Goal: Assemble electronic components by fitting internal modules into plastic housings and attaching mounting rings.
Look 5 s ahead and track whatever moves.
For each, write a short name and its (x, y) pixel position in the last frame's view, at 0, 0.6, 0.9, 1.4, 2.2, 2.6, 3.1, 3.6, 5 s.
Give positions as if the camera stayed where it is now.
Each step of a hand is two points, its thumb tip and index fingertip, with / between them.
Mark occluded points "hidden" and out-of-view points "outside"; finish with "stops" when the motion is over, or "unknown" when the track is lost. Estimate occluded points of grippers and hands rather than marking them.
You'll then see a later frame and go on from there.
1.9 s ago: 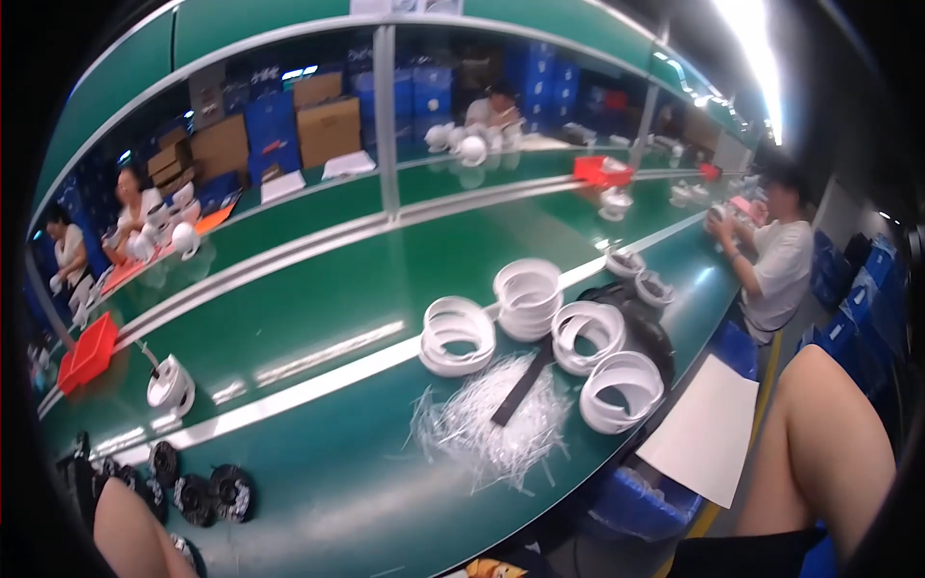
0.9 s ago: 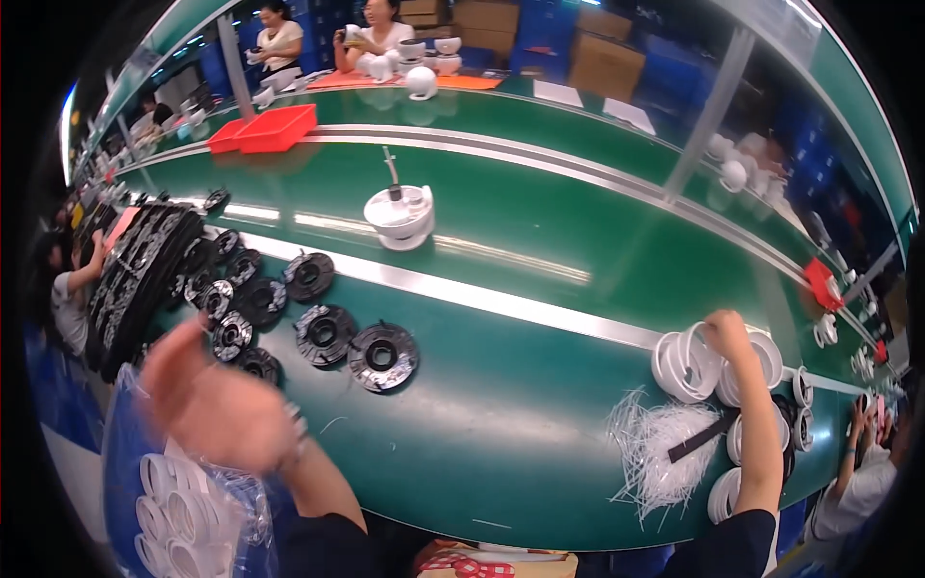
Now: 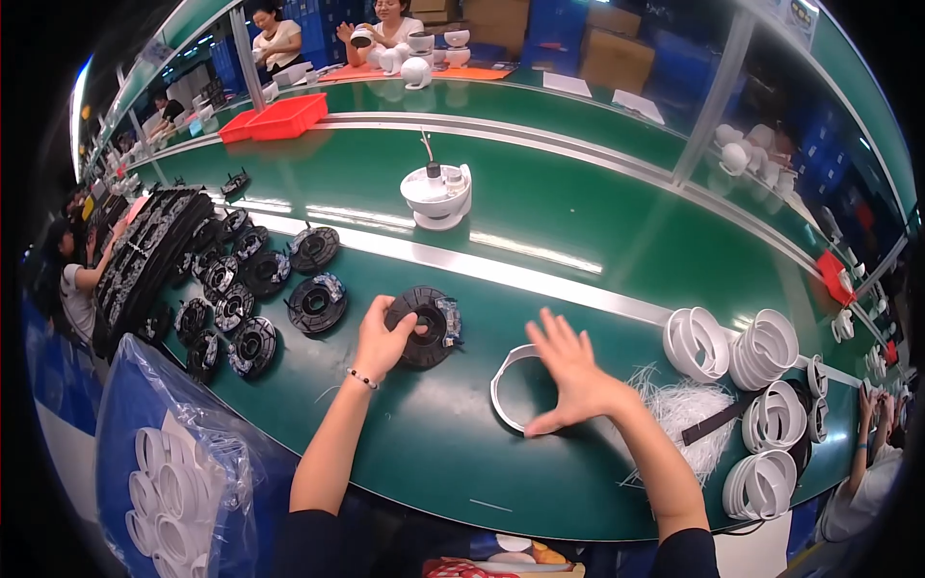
white plastic ring housing: (529, 389) (497, 315) (473, 312) (469, 331) (460, 333) (492, 324) (501, 322) (497, 326) (548, 327)
black round circuit module: (423, 327) (485, 318) (465, 317) (466, 336) (462, 336) (492, 328) (501, 324) (496, 326) (549, 330)
left hand: (412, 314)/(406, 307) (470, 321)/(464, 306) (416, 297)/(474, 292) (439, 299)/(483, 302) (420, 292)/(480, 301) (458, 303)/(499, 299) (436, 283)/(509, 289) (451, 292)/(505, 291) (464, 296)/(507, 292)
right hand: (535, 421)/(542, 322) (475, 353)/(536, 280) (454, 356)/(516, 269) (463, 374)/(506, 282) (457, 388)/(487, 286) (464, 374)/(525, 283) (469, 373)/(531, 277) (468, 379)/(523, 282) (474, 367)/(546, 287)

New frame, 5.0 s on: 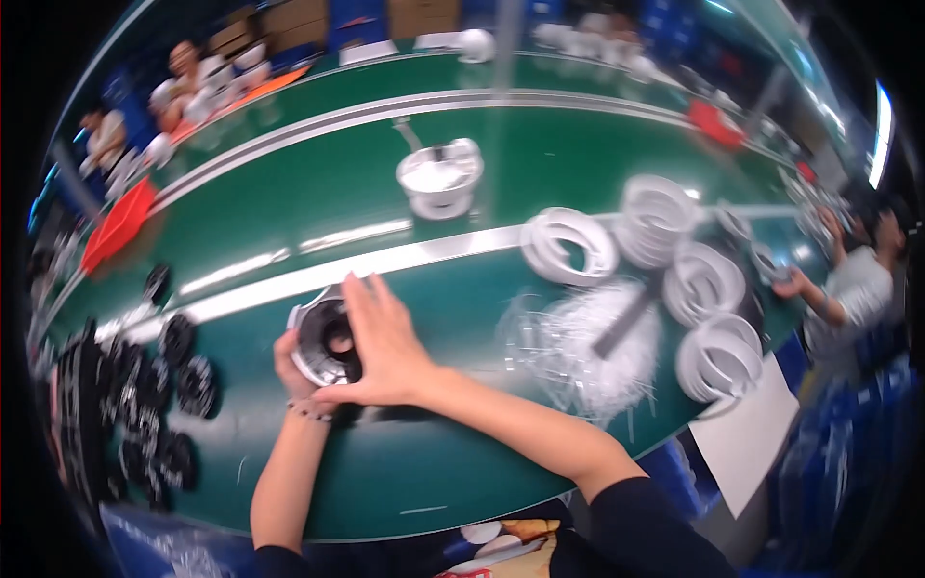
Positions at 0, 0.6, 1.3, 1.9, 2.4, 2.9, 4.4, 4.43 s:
white plastic ring housing: (327, 338) (368, 209) (511, 188) stops
black round circuit module: (332, 338) (366, 213) (508, 187) stops
white plastic ring housing: (571, 244) (591, 249) (407, 435) (443, 403) (371, 325) (309, 329) (292, 333) (292, 333)
black round circuit module: (197, 386) (197, 386) (187, 397) (258, 374) (322, 340) (300, 335) (290, 334) (290, 334)
left hand: (293, 322)/(338, 293) (314, 204)/(325, 204) (199, 384)/(195, 341) (295, 347)/(290, 322) (348, 318)/(360, 304) (308, 304)/(349, 293) (289, 301)/(357, 285) (288, 302)/(357, 285)
right hand: (333, 388)/(360, 273) (545, 231)/(559, 236) (424, 431)/(441, 398) (489, 448)/(418, 364) (376, 359)/(433, 276) (344, 372)/(376, 262) (346, 380)/(369, 269) (345, 380)/(370, 269)

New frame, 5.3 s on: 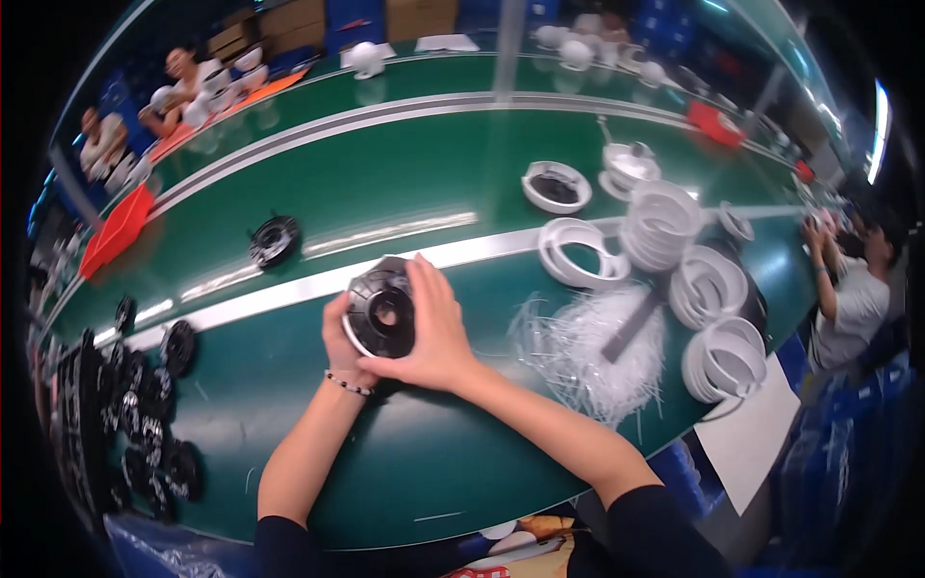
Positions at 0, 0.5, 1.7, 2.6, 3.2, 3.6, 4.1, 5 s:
white plastic ring housing: (384, 308) (392, 221) (426, 195) stops
black round circuit module: (386, 309) (389, 221) (425, 196) stops
white plastic ring housing: (582, 253) (575, 251) (400, 371) stops
white plastic ring housing: hidden hidden (571, 253) (577, 251) (430, 273) (424, 278) (409, 245) (313, 297)
black round circuit module: (275, 240) (275, 240) (325, 253) (317, 273) (270, 293) (280, 292) (292, 284) (289, 306)
left hand: (342, 287)/(388, 270) (369, 198)/(380, 204) (309, 252)/(296, 239) (341, 288)/(331, 260) (326, 297)/(309, 263) (334, 298)/(318, 262) (338, 300)/(320, 262) (272, 278)/(338, 253)
right hand: (372, 359)/(418, 260) (561, 268)/(575, 264) (434, 247)/(449, 245) (547, 266)/(566, 260) (455, 309)/(454, 262) (423, 313)/(440, 221) (386, 247)/(436, 208) (319, 337)/(366, 228)

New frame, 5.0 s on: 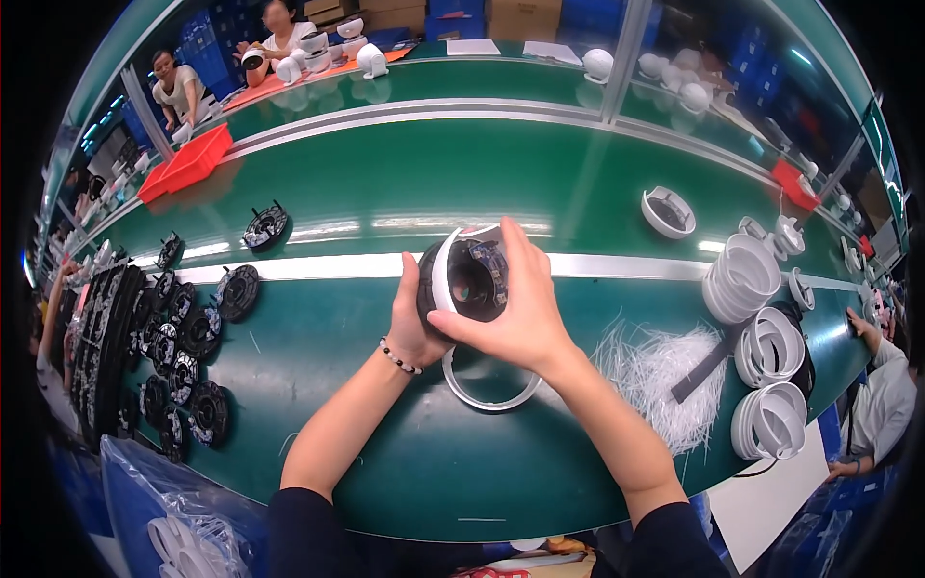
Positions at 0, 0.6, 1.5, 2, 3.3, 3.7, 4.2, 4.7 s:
white plastic ring housing: (491, 373) (491, 373) (491, 373) (491, 373) (485, 351) (487, 262) (421, 286) (449, 290)
white plastic ring housing: (471, 277) (471, 284) (453, 296) (434, 218) (483, 213) stops
black round circuit module: (462, 282) (464, 288) (456, 297) (431, 223) (490, 218) stops
black round circuit module: (266, 227) (266, 227) (266, 227) (266, 227) (355, 225) (402, 293) (400, 301) (434, 305)
left hand: (402, 245)/(474, 237) (402, 257)/(477, 249) (388, 252)/(478, 254) (414, 207)/(441, 201) (363, 229)/(364, 222) (451, 297)/(428, 261) (357, 245)/(424, 230) (387, 277)/(442, 244)
right hand: (445, 319)/(516, 219) (444, 331)/(510, 227) (449, 353)/(496, 229) (454, 349)/(482, 252) (475, 400)/(499, 297) (470, 287)/(521, 222) (426, 355)/(462, 206) (443, 356)/(508, 221)

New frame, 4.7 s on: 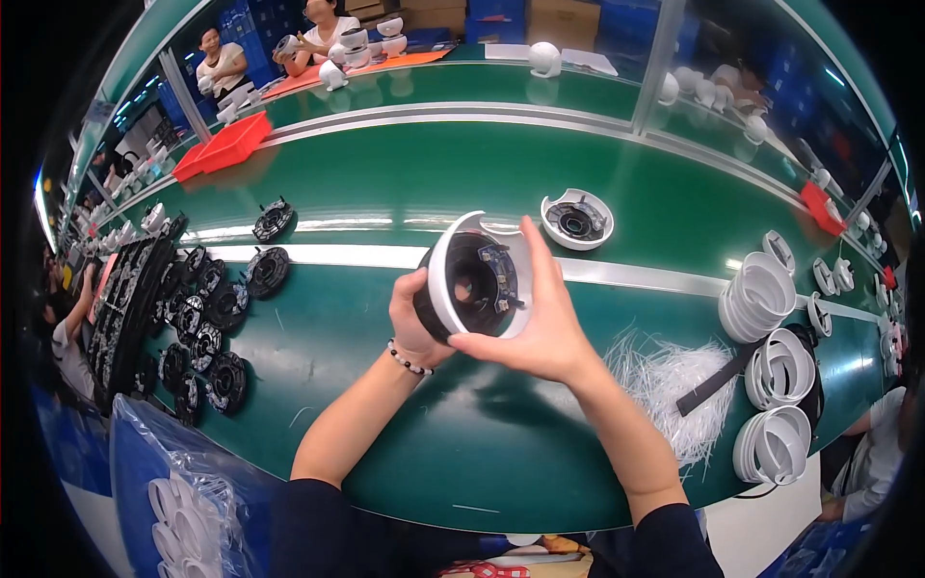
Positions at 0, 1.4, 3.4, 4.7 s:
white plastic ring housing: (480, 279) (470, 285) (548, 207) (548, 207)
black round circuit module: (467, 286) (471, 285) (547, 207) (547, 207)
white plastic ring housing: (775, 444) (775, 444) (735, 373) (603, 348)
left hand: (422, 263)/(476, 237) (385, 260)/(477, 234) (496, 202)/(496, 174) (357, 183)/(354, 171)
right hand: (469, 342)/(541, 219) (468, 349)/(511, 220) (699, 449)/(732, 438) (601, 387)/(620, 304)

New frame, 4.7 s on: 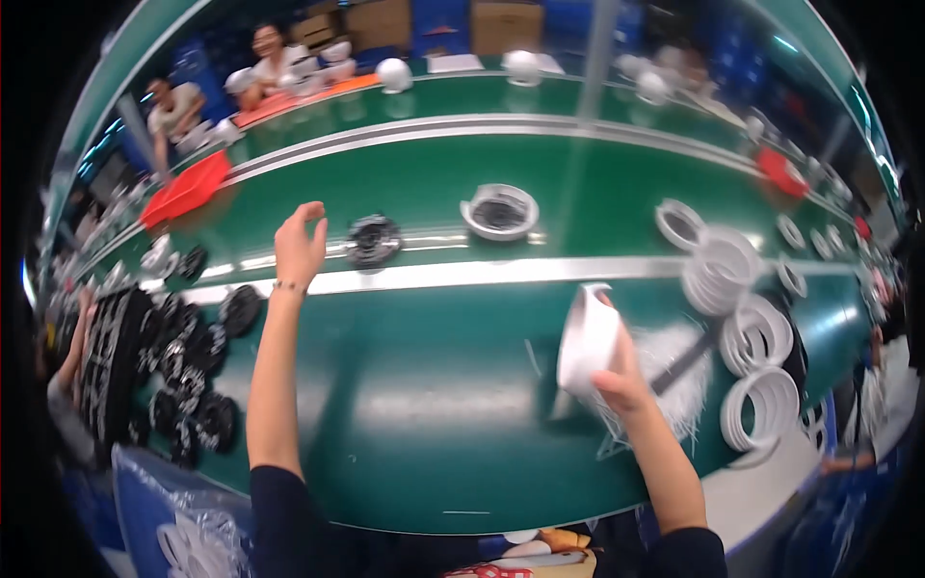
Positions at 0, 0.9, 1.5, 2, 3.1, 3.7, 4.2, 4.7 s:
black round circuit module: (373, 241) (461, 288) (462, 303) (447, 327) (463, 323) (457, 331) (438, 312) (445, 328)
white plastic ring housing: (588, 341) (504, 295) (504, 314) (486, 311) (478, 319) (461, 322) (452, 314) (441, 326)
left hand: (326, 221)/(322, 209) (472, 324)/(455, 289) (447, 310)/(447, 272) (418, 292)/(476, 284) (429, 327)/(475, 305) (408, 293)/(466, 293) (399, 285)/(448, 284) (391, 290)/(465, 291)
right hand: (595, 377)/(597, 297) (492, 309)/(520, 257) (498, 327)/(532, 275) (464, 360)/(528, 266) (458, 365)/(521, 278) (446, 365)/(506, 280) (427, 365)/(484, 282) (431, 369)/(479, 278)

